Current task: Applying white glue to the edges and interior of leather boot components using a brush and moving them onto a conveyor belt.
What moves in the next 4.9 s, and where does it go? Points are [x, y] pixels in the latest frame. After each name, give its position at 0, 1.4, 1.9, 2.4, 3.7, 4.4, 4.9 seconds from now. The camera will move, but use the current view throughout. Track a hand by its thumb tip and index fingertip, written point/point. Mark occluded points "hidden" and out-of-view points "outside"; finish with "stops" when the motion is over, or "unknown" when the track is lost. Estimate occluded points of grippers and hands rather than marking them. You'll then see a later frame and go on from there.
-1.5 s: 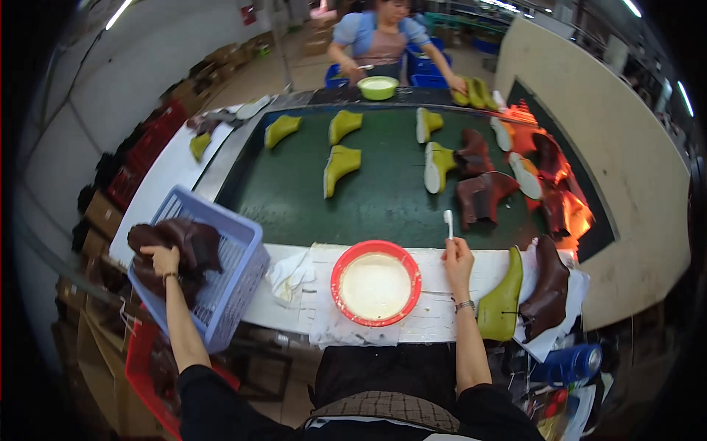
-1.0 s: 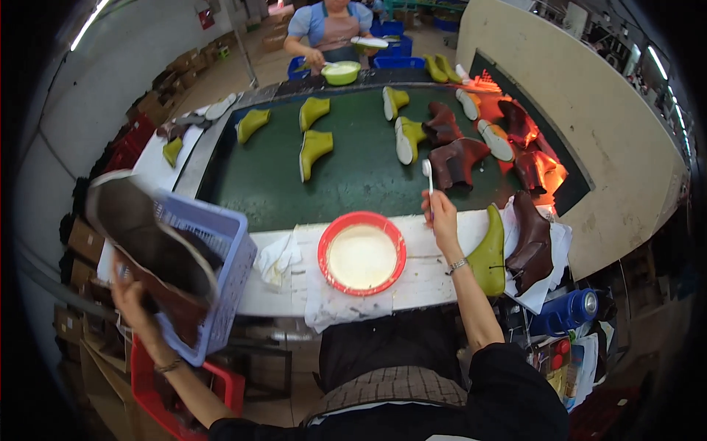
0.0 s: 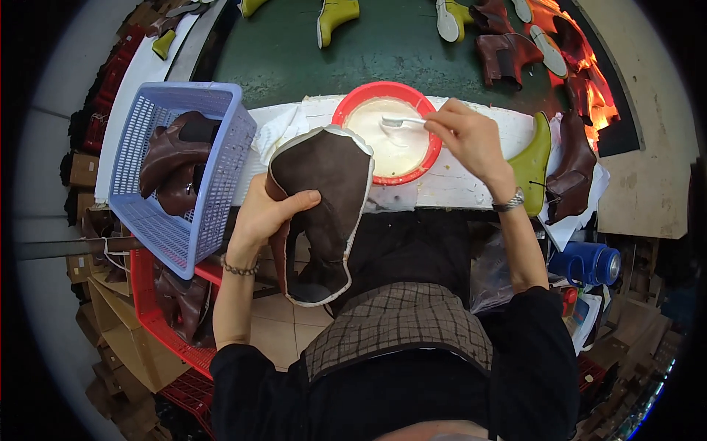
white and purple toothbrush: [413, 121] [436, 132] [403, 105] [396, 164] [400, 122] [365, 130] [466, 78]
brown leather boot upper: [318, 212] [291, 146] [321, 148] [278, 102] [303, 185] [378, 222] [326, 62]
left hand: [316, 195]/[317, 173] [285, 188]/[265, 142] [303, 204]/[272, 162] [298, 151]/[227, 135] [251, 191]/[242, 161] [310, 246]/[331, 222] [294, 120]/[327, 98]
right hand: [430, 131]/[428, 124] [449, 136]/[449, 131] [415, 115]/[417, 106] [415, 169]/[414, 152] [420, 120]/[416, 111] [393, 120]/[386, 108] [465, 81]/[461, 84]

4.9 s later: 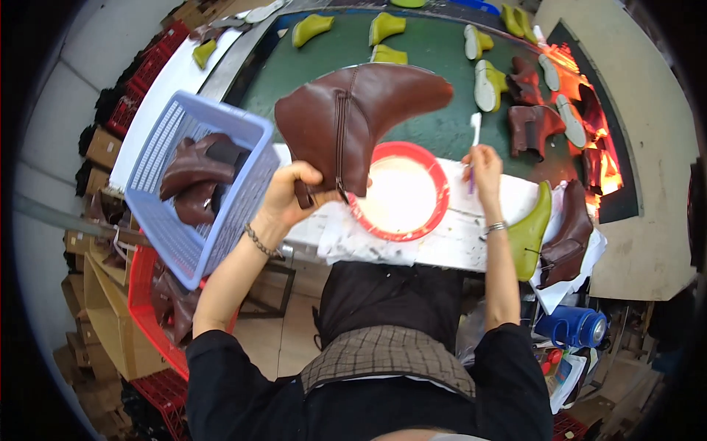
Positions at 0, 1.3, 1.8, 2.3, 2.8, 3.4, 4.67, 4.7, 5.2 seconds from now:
white and purple toothbrush: [475, 143] [470, 146] [427, 191] [407, 206] [430, 203] [422, 210] [404, 196] [404, 190] [293, 212]
brown leather boot upper: [348, 121] [430, 60] stops
brown leather boot upper: [177, 303] [173, 301] [118, 310] [284, 206] [292, 202] [302, 214] [318, 219] [317, 216] [308, 163]
left hand: [312, 174]/[345, 157] [159, 291]/[147, 287] [121, 334]/[109, 323] [261, 225]/[267, 207] [266, 210]/[273, 194] [302, 194]/[259, 155] [320, 181]/[320, 170] [318, 176]/[317, 166] [256, 128]/[265, 126]
right hand: [473, 147]/[470, 149] [472, 148]/[469, 151] [442, 191]/[443, 186] [417, 207]/[424, 207] [441, 208]/[444, 203] [432, 213]/[439, 209] [418, 200]/[417, 190] [416, 199]/[416, 189] [323, 221]/[317, 206]

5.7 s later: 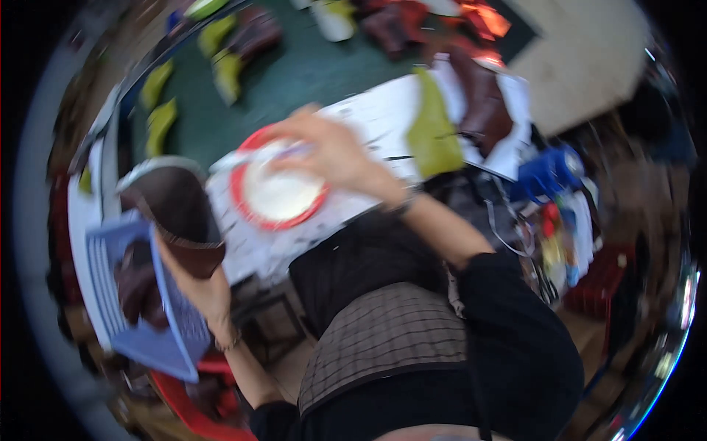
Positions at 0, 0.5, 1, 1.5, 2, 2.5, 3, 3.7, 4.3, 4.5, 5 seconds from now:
white and purple toothbrush: [260, 154] [294, 152] [292, 166] [284, 193] [281, 168] [289, 141] [255, 179] [248, 169] [218, 210] [255, 86] [360, 88]
brown leather boot upper: [179, 215] [218, 212] [216, 217] [182, 197] [197, 188] [214, 258] [234, 261] [253, 256] [297, 260] [227, 224] [262, 69]
left hand: [208, 252]/[158, 233] [240, 267]/[200, 238] [256, 282]/[198, 263] [220, 232]/[170, 236] [228, 237]/[181, 225] [224, 308]/[202, 296] [209, 319]/[217, 299] [225, 310]/[229, 284] [259, 305]/[280, 268] [200, 272]/[238, 235] [240, 81]/[264, 80]
right hand: [274, 168]/[270, 143] [306, 152]/[306, 145] [306, 163]/[299, 152] [303, 186]/[293, 172] [298, 171]/[293, 163] [300, 138]/[303, 135] [275, 161]/[266, 153] [267, 162]/[260, 156] [228, 194]/[223, 187] [272, 94]/[268, 94] [359, 95]/[357, 96]

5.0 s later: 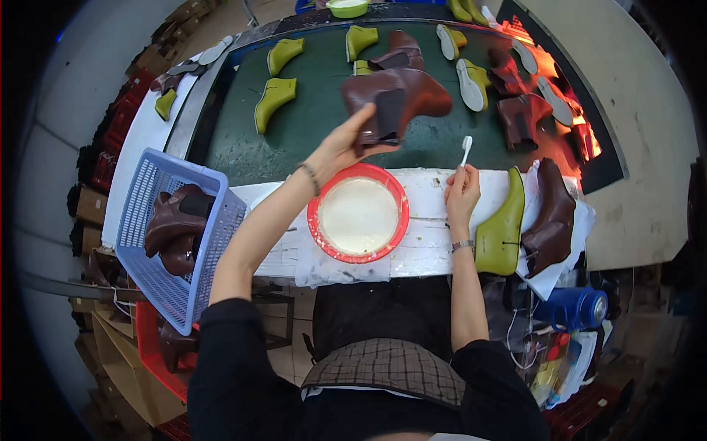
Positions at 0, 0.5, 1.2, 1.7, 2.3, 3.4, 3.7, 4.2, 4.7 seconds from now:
white and purple toothbrush: [463, 161] [470, 159] [466, 160] [340, 215] [394, 208] [349, 210] [393, 211] [408, 203] [384, 187]
brown leather boot upper: [392, 103] [398, 139] stops
brown leather boot upper: [177, 216] [177, 216] [139, 203] [331, 305] [307, 276] [301, 282] [266, 230] [268, 218] [313, 233]
left hand: [369, 103]/[388, 112] [224, 133]/[214, 111] [133, 209]/[106, 203] [286, 290]/[305, 256] [301, 263]/[296, 265] [291, 271]/[296, 250] [273, 226]/[258, 197] [268, 262]/[248, 221] [302, 303]/[267, 258]
right hand: [460, 168]/[457, 167] [468, 165]/[465, 164] [467, 172]/[463, 169] [340, 253]/[346, 239] [400, 208]/[406, 204] [365, 208]/[360, 199] [403, 206]/[403, 203] [418, 209]/[420, 205] [397, 192]/[398, 185]

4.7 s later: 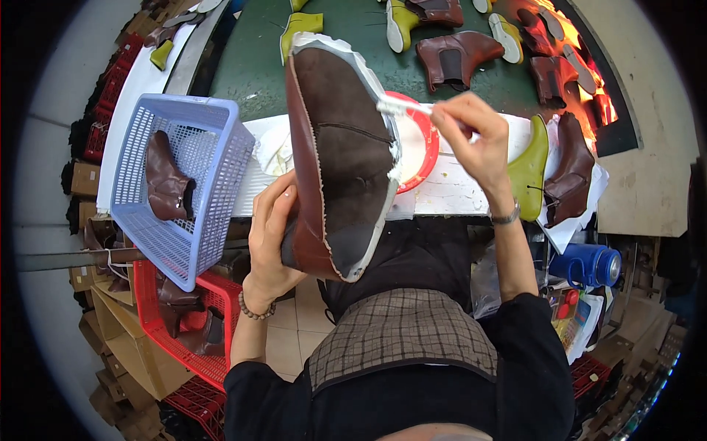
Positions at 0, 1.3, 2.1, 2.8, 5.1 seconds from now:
white and purple toothbrush: [422, 111] [392, 173] [420, 144] [367, 145] [482, 97]
brown leather boot upper: [340, 160] [296, 96] [302, 200] [378, 224] [482, 63]
brown leather boot upper: [177, 302] [177, 302] [177, 302] [177, 302] [178, 281]
left hand: [326, 241]/[291, 184] [300, 145]/[260, 116] [233, 224]/[235, 190] [316, 244]/[343, 219] [181, 297]/[185, 306]
right hand: [436, 118]/[436, 110] [412, 181]/[409, 170] [435, 143]/[430, 133] [396, 137]/[386, 127] [464, 94]/[460, 95]

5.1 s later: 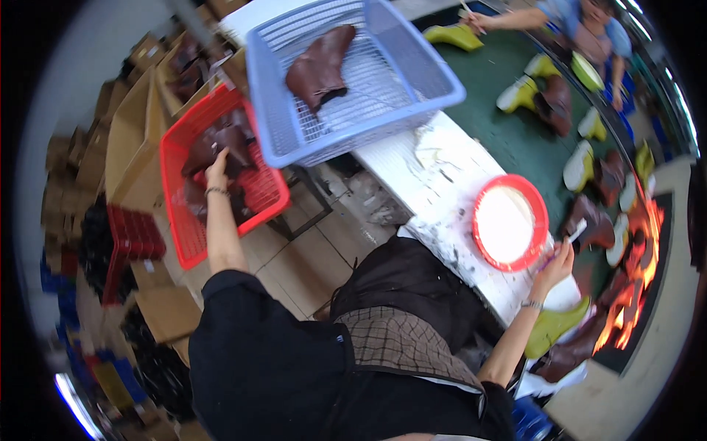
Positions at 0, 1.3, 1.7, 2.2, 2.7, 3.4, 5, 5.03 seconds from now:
white and purple toothbrush: [567, 243] [518, 240] [542, 238] [529, 231] [517, 239] [528, 247] [555, 236] [555, 233]
brown leather boot upper: [219, 146] [435, 171] [445, 210] [465, 231] [456, 172] [423, 162] [472, 230] [472, 234]
left hand: [200, 158]/[194, 168] [454, 161]/[436, 108] [471, 191]/[471, 182] [488, 213]/[488, 204] [473, 156]/[468, 123] [381, 189]/[417, 155] [426, 251]/[463, 229] [428, 256]/[467, 236]
right hand: [558, 230]/[555, 228] [525, 249]/[531, 248] [542, 256]/[544, 252] [537, 245]/[544, 236] [525, 243]/[528, 239] [532, 257]/[533, 255] [561, 252]/[560, 249] [562, 249]/[560, 246]

